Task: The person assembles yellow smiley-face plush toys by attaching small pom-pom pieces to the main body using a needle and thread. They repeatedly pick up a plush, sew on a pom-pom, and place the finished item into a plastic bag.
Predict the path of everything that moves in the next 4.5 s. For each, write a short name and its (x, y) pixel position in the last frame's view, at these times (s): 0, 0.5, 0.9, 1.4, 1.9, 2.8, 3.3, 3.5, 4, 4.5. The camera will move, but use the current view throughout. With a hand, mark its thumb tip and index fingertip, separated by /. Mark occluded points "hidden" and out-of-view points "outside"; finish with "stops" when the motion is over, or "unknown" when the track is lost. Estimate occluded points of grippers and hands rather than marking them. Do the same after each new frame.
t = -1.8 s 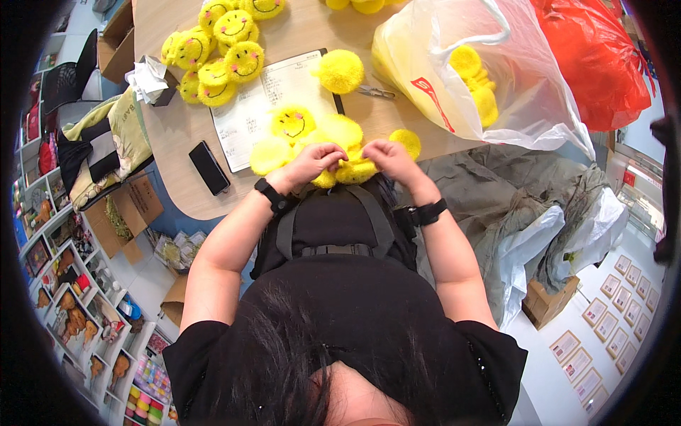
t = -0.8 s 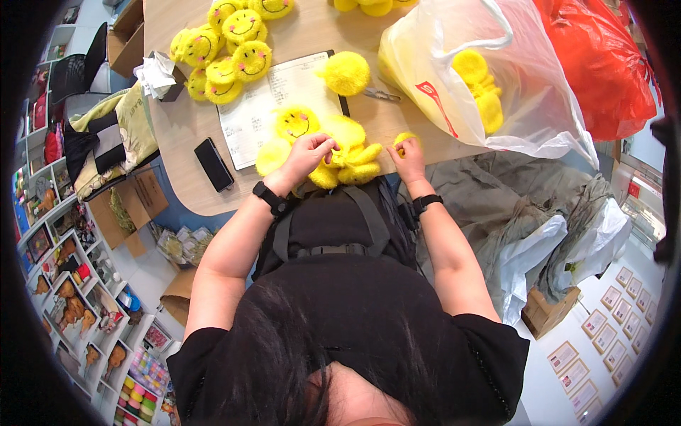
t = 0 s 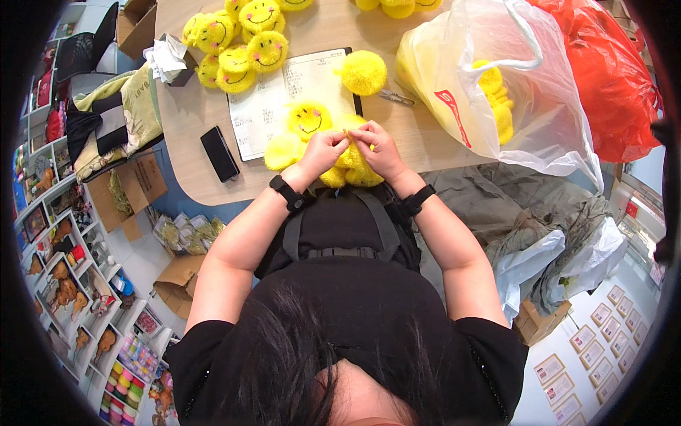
bunch of yellow smiley plushes: (340, 160) (337, 156) (333, 152) stops
small yellow smiley plush: (367, 144) (365, 147) (395, 150) (385, 136) (389, 135) (391, 138) (398, 138) (397, 138) (393, 134) (388, 130)
left hand: (348, 141)/(349, 144) (338, 144)/(338, 139) (287, 167)/(289, 163) (300, 182)/(298, 174) (278, 179)/(271, 161) (298, 170)/(299, 156) (300, 166)/(303, 156) (296, 165)/(302, 156) (296, 166)/(303, 156) (308, 167)/(309, 147)
right hand: (354, 141)/(350, 134) (365, 139)/(366, 138) (421, 145)/(422, 151) (431, 134)/(428, 143) (432, 131)/(426, 137) (427, 133)/(422, 137) (429, 132)/(424, 137) (429, 133)/(423, 139) (393, 146)/(388, 152) (386, 149)/(386, 155)

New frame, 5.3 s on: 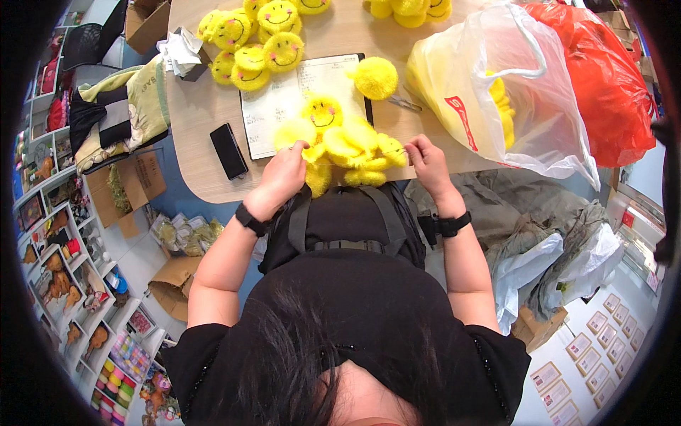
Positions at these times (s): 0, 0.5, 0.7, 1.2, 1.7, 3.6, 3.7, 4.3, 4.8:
bunch of yellow smiley plushes: (343, 152) (349, 155) (355, 152) (365, 148) (363, 142) (371, 148) stops
needle and thread: hidden hidden hidden hidden hidden (385, 98) (385, 90) (421, 55) hidden
left hand: (305, 160)/(305, 146) (348, 151)/(353, 139) (359, 135)/(364, 126) (374, 126)/(384, 122) (366, 80)/(371, 62) (368, 144)/(365, 153) (368, 145)/(365, 153) (368, 145)/(364, 154) (368, 146)/(370, 150)
right hand: (405, 146)/(407, 150) (360, 160)/(360, 155) (373, 163)/(374, 160) (384, 164)/(381, 156) (369, 149)/(371, 145) (397, 79)/(401, 81) (398, 77)/(402, 78) (437, 31)/(442, 28) (361, 142)/(349, 125)

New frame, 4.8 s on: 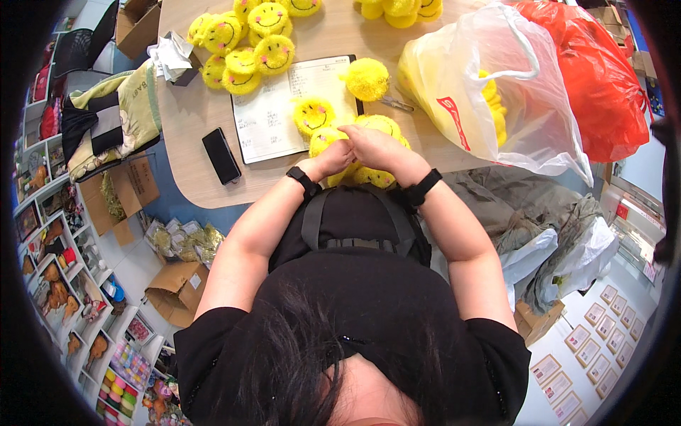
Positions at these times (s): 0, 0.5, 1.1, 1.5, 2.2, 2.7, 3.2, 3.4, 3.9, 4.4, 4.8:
left hand: (361, 147)/(363, 152) (357, 142)/(357, 150) (355, 140)/(353, 149) (354, 132)/(353, 143) (347, 128)/(351, 138) (352, 156)/(352, 146) (355, 154)/(352, 149) (357, 154)/(354, 149) (349, 154)/(345, 153) (346, 157)/(341, 155) (358, 151)/(358, 153)
right hand: (354, 144)/(341, 127) (364, 139)/(366, 137) (364, 136)/(364, 137) (360, 146)/(360, 142) (355, 147)/(357, 148) (354, 150)/(353, 151) (355, 149)/(355, 152) (356, 150)/(357, 151) (361, 150)/(363, 149) (367, 149)/(370, 147) (370, 153)/(373, 150)

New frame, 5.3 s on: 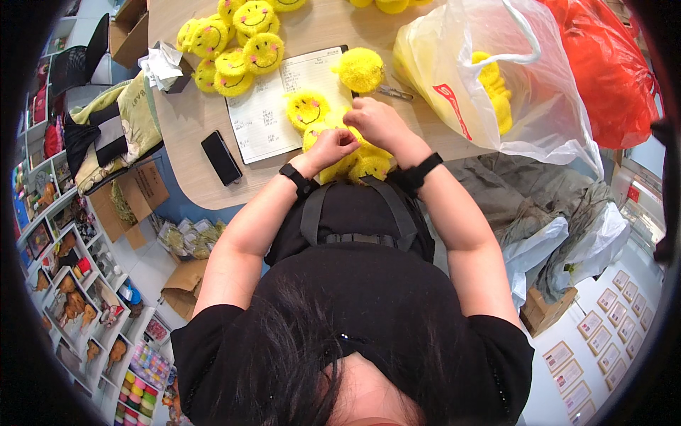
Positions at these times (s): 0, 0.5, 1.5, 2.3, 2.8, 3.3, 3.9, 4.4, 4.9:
metal thread snips: (396, 94) (396, 94) (396, 94) (396, 94) (396, 94) (396, 94) (388, 92) (399, 128) (355, 139)
left hand: (357, 146)/(354, 146) (353, 143)/(351, 146) (346, 138)/(348, 129) (347, 137)/(347, 129) (347, 136)/(346, 130) (338, 139)/(342, 130) (338, 136)/(338, 127) (338, 125)/(337, 115) (343, 127)/(341, 117)
right hand: (354, 123)/(354, 121) (356, 140)/(359, 138) (358, 140)/(358, 136) (353, 140)/(356, 137) (353, 140)/(357, 137) (365, 158)/(369, 156) (394, 100)/(397, 91) (397, 130)/(401, 133) (348, 142)/(364, 138)

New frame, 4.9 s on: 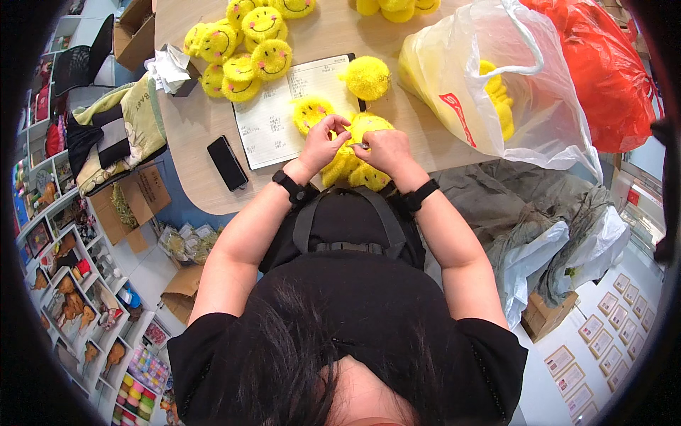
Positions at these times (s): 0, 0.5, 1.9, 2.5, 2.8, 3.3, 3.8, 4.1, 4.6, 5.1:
bunch of yellow smiley plushes: (356, 154) (354, 153) outside stops
stack of yellow smiley plushes: (367, 78) (367, 78) (367, 78) (367, 78) (367, 78) (367, 78) (366, 77) (366, 75) (350, 107) (335, 148)
metal thread snips: (362, 146) (355, 159) hidden (392, 141) (360, 159) (390, 134) hidden hidden hidden (394, 121)
needle and thread: hidden (305, 129) hidden (266, 152) (226, 163) (223, 166) hidden hidden hidden hidden
left hand: (350, 134)/(348, 124) (298, 119)/(296, 110) (312, 148)/(314, 141) (246, 157)/(247, 150) (205, 172)/(206, 161) (202, 167)/(203, 162) (225, 151)/(229, 155) (261, 157)/(260, 163) (314, 132)/(309, 127) (332, 142)/(324, 122)
right hand: (356, 149)/(370, 145) (367, 158)/(368, 156) outside (387, 146)/(390, 152) (361, 167)/(363, 171) (390, 142)/(391, 135) (369, 111)/(371, 85) (366, 95)/(363, 67) (366, 107)/(355, 90) (352, 146)/(348, 113)

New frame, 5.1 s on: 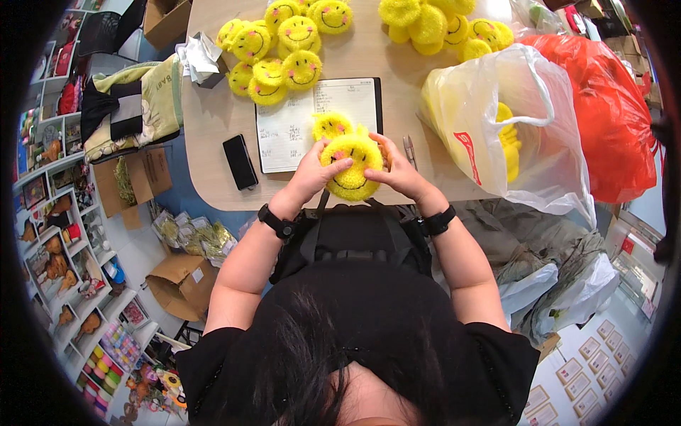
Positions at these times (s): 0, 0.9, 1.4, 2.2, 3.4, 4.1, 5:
stack of yellow smiley plushes: (352, 167) (356, 194) (364, 213) (363, 222) (365, 231) (364, 220) (369, 216)
yellow smiley plush: (332, 127) (332, 127) (332, 127) (332, 127) (332, 127) (336, 136) (385, 157)
left hand: (349, 161)/(344, 141) (353, 204)/(344, 166) (349, 212)/(350, 176) (354, 222)/(353, 187) (366, 197)/(369, 198) (316, 121)/(319, 116) (372, 178)/(368, 175)
right hand: (368, 168)/(368, 136) (385, 175)/(386, 172) (383, 180)/(386, 182) (380, 199)/(387, 188) (381, 198)/(382, 192) (395, 212)/(387, 204) (386, 192)/(388, 180)

